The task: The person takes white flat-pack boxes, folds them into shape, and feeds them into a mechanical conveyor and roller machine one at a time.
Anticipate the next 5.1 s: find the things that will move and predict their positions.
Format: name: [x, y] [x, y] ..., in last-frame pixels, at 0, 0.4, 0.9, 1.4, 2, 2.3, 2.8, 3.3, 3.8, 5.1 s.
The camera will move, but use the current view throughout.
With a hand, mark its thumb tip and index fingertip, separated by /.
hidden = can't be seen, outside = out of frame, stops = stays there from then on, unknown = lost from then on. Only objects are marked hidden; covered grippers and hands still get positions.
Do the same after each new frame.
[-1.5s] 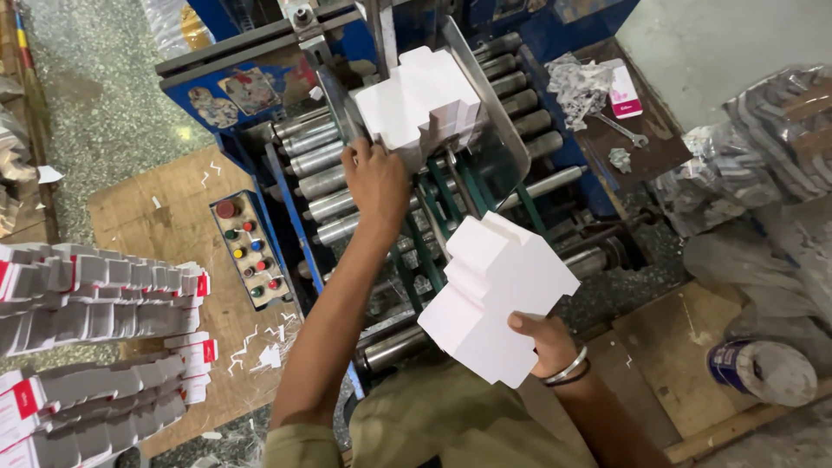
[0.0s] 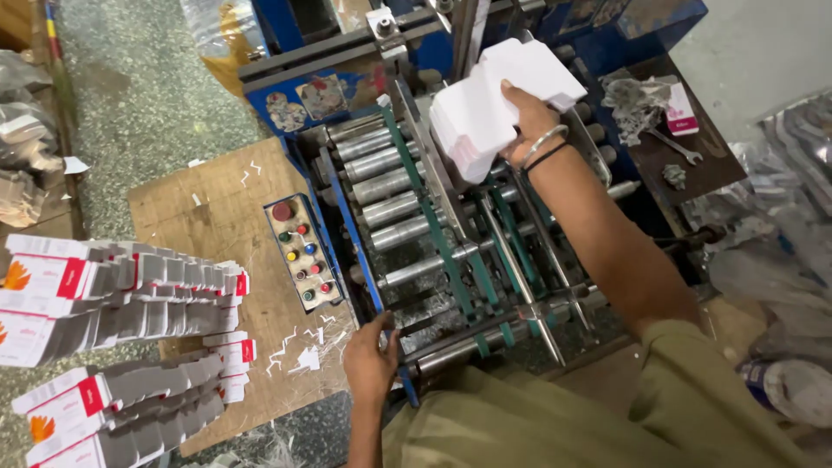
left hand: [396, 334]/[388, 314] [402, 336]/[388, 314] [445, 251]/[441, 228] [475, 171]/[459, 161] [470, 169]/[453, 164] [472, 182]/[455, 159] [467, 189]/[461, 169] [469, 188]/[462, 171] stops
right hand: [504, 84]/[492, 82] [520, 94]/[513, 101] [527, 79]/[499, 108] [578, 123]/[583, 107] [546, 122]/[566, 113] [574, 124]/[576, 123] [482, 176]/[480, 176] [488, 167]/[484, 160] [488, 173]/[480, 160] [483, 186]/[492, 150]

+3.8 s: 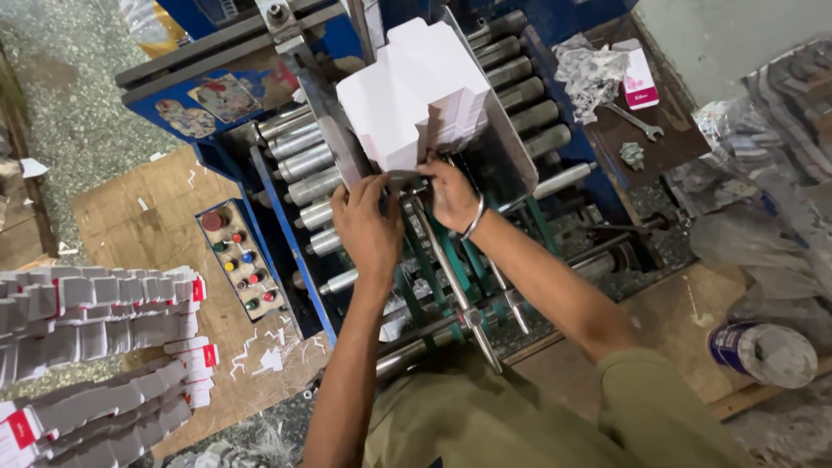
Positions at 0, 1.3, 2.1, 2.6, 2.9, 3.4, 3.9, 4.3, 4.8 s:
left hand: [392, 192]/[384, 173] [394, 189]/[383, 176] [383, 197]/[381, 171] [387, 193]/[362, 159] [383, 190]/[373, 174] [381, 194]/[369, 164] [457, 209]/[382, 194] [450, 192]/[382, 176] [450, 190]/[383, 173]
right hand: [422, 168]/[412, 154] [411, 186]/[424, 142] [428, 173]/[431, 147] [440, 176]/[434, 148] [433, 179]/[432, 147] [431, 175]/[435, 145] [434, 176]/[435, 146] [439, 182]/[436, 146] [437, 182]/[436, 146]

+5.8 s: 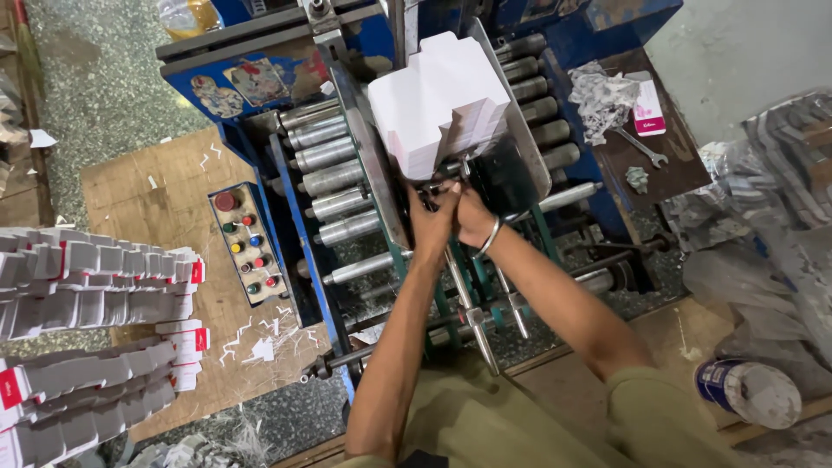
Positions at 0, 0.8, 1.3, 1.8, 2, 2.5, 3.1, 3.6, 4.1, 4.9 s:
left hand: [458, 186]/[416, 164] [452, 271]/[424, 239] [428, 307]/[415, 283] [427, 308]/[413, 286] [428, 308]/[415, 287] [425, 305]/[416, 289] [427, 306]/[416, 289] [427, 308]/[417, 293] stops
right hand: [442, 186]/[434, 179] [445, 171]/[424, 171] [440, 173]/[422, 173] [442, 168]/[422, 167] [444, 166]/[430, 170] [439, 172]/[422, 168] [447, 162]/[435, 172] [449, 164]/[437, 167] [450, 156]/[431, 164] [427, 253]/[426, 209]

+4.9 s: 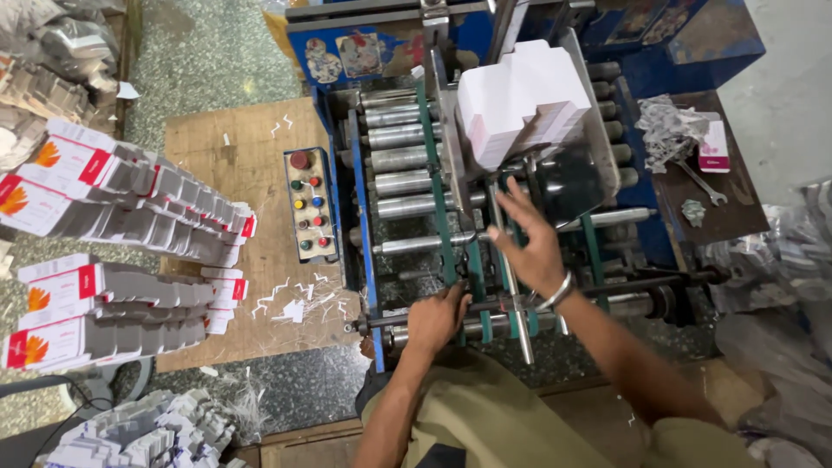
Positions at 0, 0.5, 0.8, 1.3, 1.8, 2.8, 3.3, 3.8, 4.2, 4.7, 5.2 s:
left hand: [468, 297]/[461, 284] [469, 296]/[465, 282] [467, 294]/[461, 281] [468, 297]/[462, 288] [468, 298]/[463, 287] [466, 297]/[462, 284] [481, 184]/[483, 163] [491, 157]/[502, 106] stops
right hand: [490, 233]/[498, 193] [538, 431]/[458, 397] outside [508, 441]/[446, 383] [469, 355]/[439, 266] [480, 141]/[491, 85] [477, 142]/[490, 84] [496, 152]/[490, 83] stops

